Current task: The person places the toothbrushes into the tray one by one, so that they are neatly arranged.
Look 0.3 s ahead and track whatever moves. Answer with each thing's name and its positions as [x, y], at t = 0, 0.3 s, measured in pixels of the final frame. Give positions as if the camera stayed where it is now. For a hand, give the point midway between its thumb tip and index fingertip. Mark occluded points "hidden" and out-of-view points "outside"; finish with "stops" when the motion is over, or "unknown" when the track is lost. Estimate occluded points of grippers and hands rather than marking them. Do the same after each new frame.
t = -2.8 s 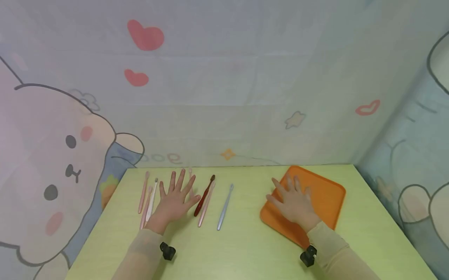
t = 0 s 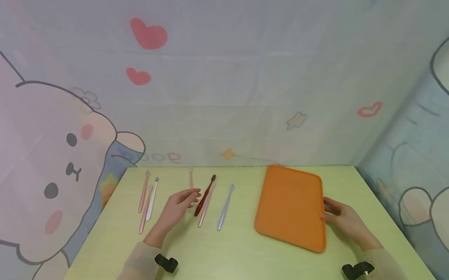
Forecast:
orange tray: [290, 208] [281, 209]
left hand: [199, 189] [187, 188]
right hand: [314, 203] [303, 200]

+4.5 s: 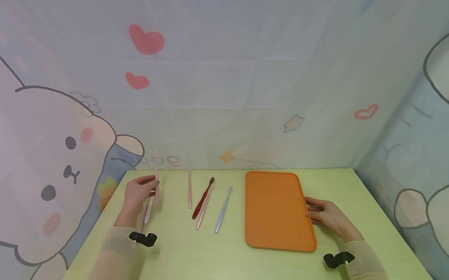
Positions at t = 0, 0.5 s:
pink toothbrush: [156, 178] [183, 183]
left hand: [161, 176] [185, 180]

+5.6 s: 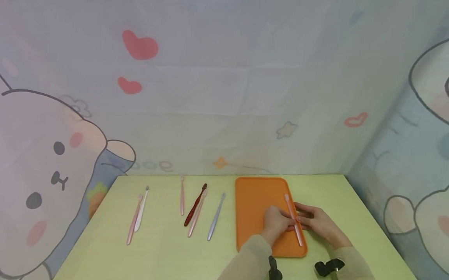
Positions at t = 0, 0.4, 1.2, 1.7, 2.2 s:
left hand: [289, 216] [289, 216] [281, 211] [264, 207] [227, 202]

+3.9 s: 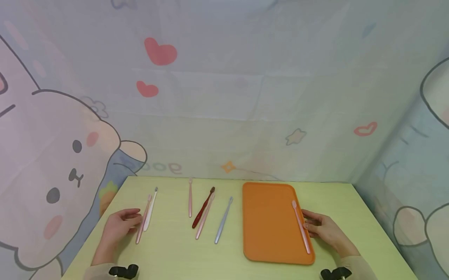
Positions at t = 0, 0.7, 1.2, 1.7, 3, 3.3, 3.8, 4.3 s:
pink toothbrush: [143, 220] [143, 220] [144, 220] [143, 221] [140, 222] [137, 222] [138, 214] [145, 209]

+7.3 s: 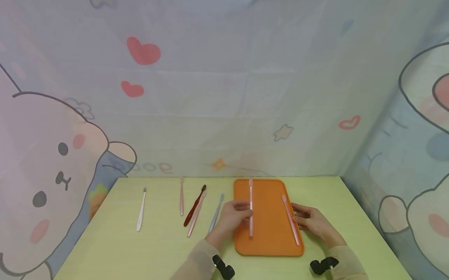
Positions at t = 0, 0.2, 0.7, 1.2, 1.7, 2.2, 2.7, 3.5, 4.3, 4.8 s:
pink toothbrush: [251, 208] [254, 208] [266, 211] [276, 216] [280, 219] [282, 220] [282, 220] [284, 221] stops
left hand: [249, 203] [251, 204] [263, 207] [272, 210] [276, 211] [278, 214] [279, 215] [280, 216] [282, 219] [282, 219]

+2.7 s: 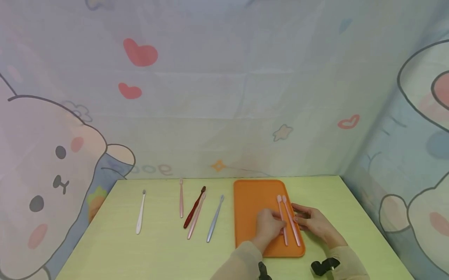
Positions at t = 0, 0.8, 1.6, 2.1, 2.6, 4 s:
left hand: [279, 215] [281, 216] [282, 219] [283, 220] [276, 214] [201, 204]

